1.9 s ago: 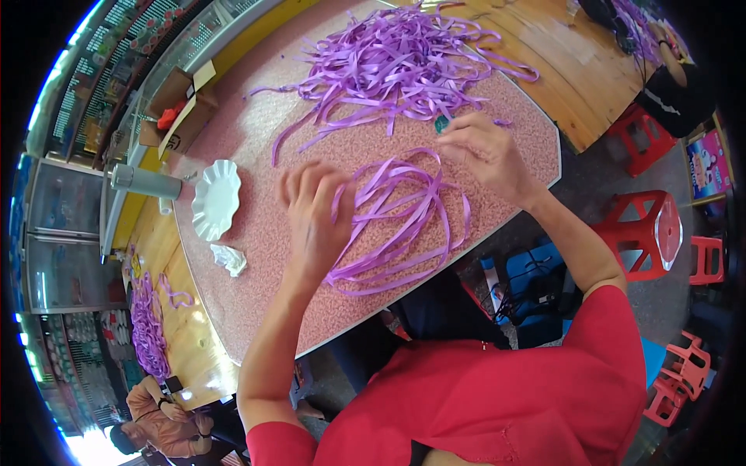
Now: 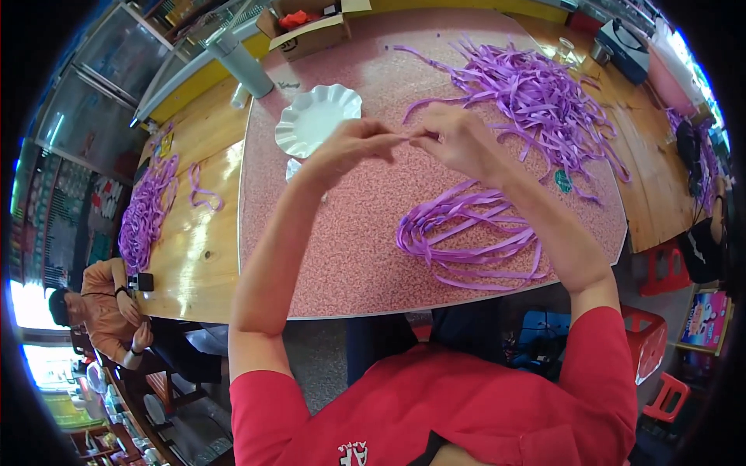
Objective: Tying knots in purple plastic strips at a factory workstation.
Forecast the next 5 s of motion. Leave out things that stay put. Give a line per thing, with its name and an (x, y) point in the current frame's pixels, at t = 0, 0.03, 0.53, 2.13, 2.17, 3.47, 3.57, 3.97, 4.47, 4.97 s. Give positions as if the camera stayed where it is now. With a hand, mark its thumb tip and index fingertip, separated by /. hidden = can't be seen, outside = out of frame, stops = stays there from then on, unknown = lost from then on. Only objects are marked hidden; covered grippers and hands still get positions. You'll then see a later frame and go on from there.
purple plastic strip: (410, 137) (404, 134) (445, 132) (531, 193) (530, 194) (516, 170) (515, 169) (511, 171) (509, 169) (505, 166)
left hand: (397, 137)/(394, 141) (386, 134)/(382, 135) (372, 140)/(357, 141) (453, 195)/(462, 202) (447, 186)/(460, 197) (462, 214)/(463, 214) (462, 216)/(466, 214) (452, 193)/(466, 197) (461, 206)/(463, 197) (456, 202)/(457, 200)
right hand: (420, 145)/(416, 133) (418, 141)/(416, 131) (430, 138)/(427, 130) (501, 194)/(501, 196) (500, 196)/(500, 196) (471, 199)/(464, 204) (473, 199)/(465, 206) (475, 214)/(479, 205) (475, 211)/(482, 203) (475, 204)/(471, 198)

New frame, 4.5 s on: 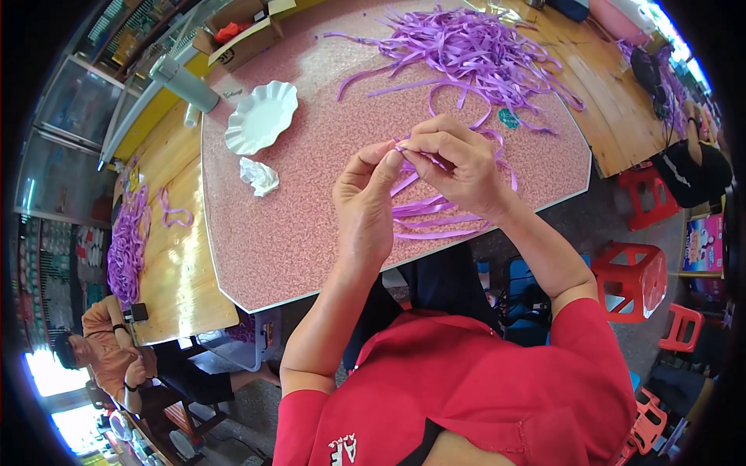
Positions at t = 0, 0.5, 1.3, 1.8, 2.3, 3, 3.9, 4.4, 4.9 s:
purple plastic strip: (431, 107) (431, 108) (431, 110) (432, 109) (431, 138) (439, 137) (410, 147) (507, 44) (499, 150)
left hand: (392, 153)/(394, 145) (391, 153)/(393, 151) (394, 155)/(389, 146) (393, 155)/(393, 145) (393, 154)/(387, 145) (399, 156)/(392, 147) (394, 168)/(391, 157) (421, 84)/(421, 72) (334, 179)/(332, 179)
right hand: (409, 155)/(410, 145) (408, 149)/(405, 146) (410, 136)/(400, 143) (411, 133)/(405, 144) (411, 148)/(406, 138) (413, 150)/(407, 145) (427, 144)/(428, 143) (621, 7)/outside (566, 114)/(565, 106)

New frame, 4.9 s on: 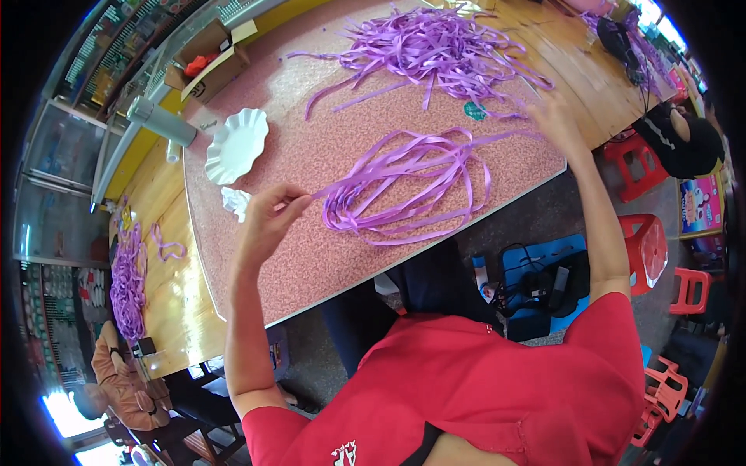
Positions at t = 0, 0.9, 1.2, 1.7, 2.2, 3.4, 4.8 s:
purple plastic strip: (466, 144) (499, 159) (501, 158) (503, 157) (507, 155) (513, 152) (509, 149)
left hand: (308, 199)/(307, 198) (348, 203)/(353, 210) (346, 210)/(352, 217) (340, 188)/(364, 213) (354, 202)/(361, 204) (351, 200)/(346, 198) (359, 185)/(354, 181)
right hand: (533, 97)/(531, 89) (361, 209)/(350, 198) (361, 220)/(359, 217) (364, 203)/(358, 198) (372, 202)/(366, 194) (372, 183)/(367, 182) (372, 186)/(367, 177)

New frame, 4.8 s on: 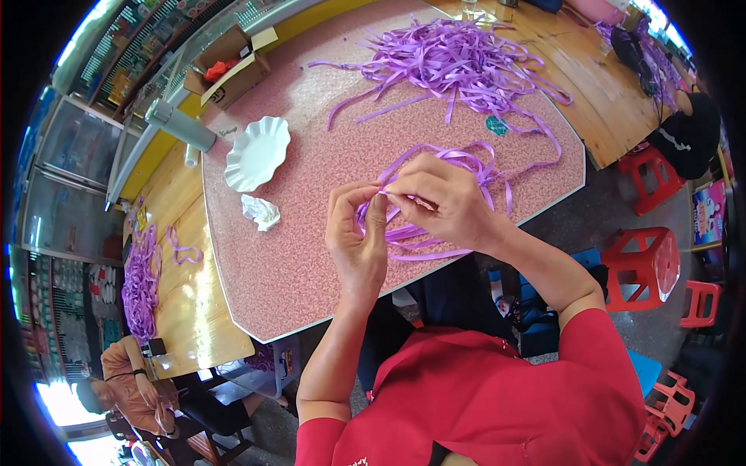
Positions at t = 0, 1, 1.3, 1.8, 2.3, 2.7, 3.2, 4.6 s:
purple plastic strip: (534, 165) (532, 170) (534, 171) (534, 170) (535, 169) (538, 167) (539, 167) (468, 204)
left hand: (385, 198)/(380, 193) (380, 196)/(379, 191) (383, 195)/(380, 190) (387, 199)/(383, 195) (393, 207)/(392, 195) (394, 239)/(385, 231) (385, 251)/(377, 252) (357, 251)/(355, 247)
right hand: (399, 200)/(395, 191) (396, 175)/(390, 186) (397, 178)/(388, 186) (403, 195)/(399, 192) (407, 204)/(403, 202) (402, 225)/(406, 220) (409, 238)/(412, 233) (498, 197)/(494, 195)

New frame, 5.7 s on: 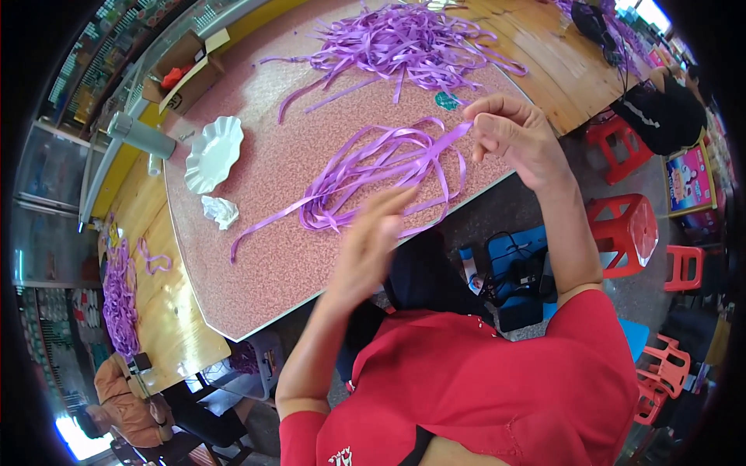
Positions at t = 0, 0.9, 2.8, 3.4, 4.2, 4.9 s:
purple plastic strip: (425, 157) (439, 180) (412, 255) (406, 256) (392, 266) (393, 263)
left hand: (388, 220)/(401, 191) (462, 190)/(472, 135) (345, 188)/(360, 164) (382, 202)/(380, 195) (373, 205)/(373, 195) (370, 205)/(372, 195)
right hand: (483, 123)/(468, 119) (478, 190)/(476, 170) (382, 189)/(374, 183) (377, 199)/(368, 188) (391, 195)/(381, 182) (402, 200)/(392, 175)

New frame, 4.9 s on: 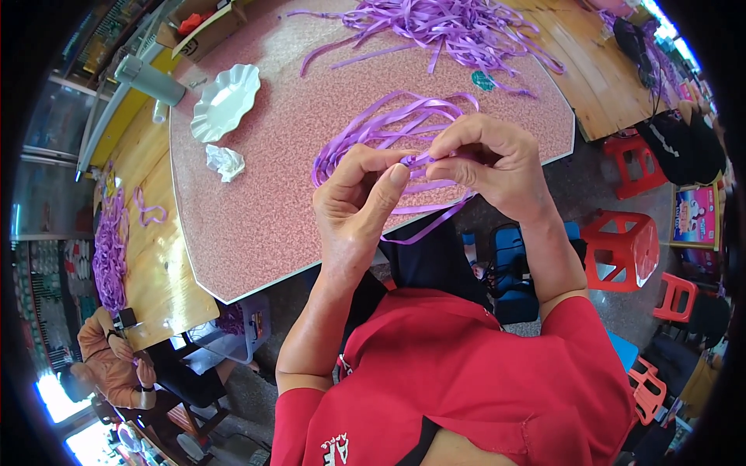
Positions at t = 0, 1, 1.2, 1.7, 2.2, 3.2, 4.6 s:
purple plastic strip: (417, 239) (416, 231) (418, 228) (423, 224) (426, 160) hidden hidden
purple plastic strip: hidden hidden hidden hidden hidden outside (377, 52)
left hand: (402, 170)/(404, 160) (412, 183)/(410, 176) (413, 180)/(412, 174) (409, 169)/(402, 163) (337, 152)/(333, 153) (379, 162)/(371, 145) (358, 133)/(371, 122)
right hand: (437, 171)/(431, 142) (435, 166)/(425, 161) (431, 167)/(422, 159) (422, 162)/(416, 149) (514, 120)/(495, 82) outside (365, 118)/(352, 104)

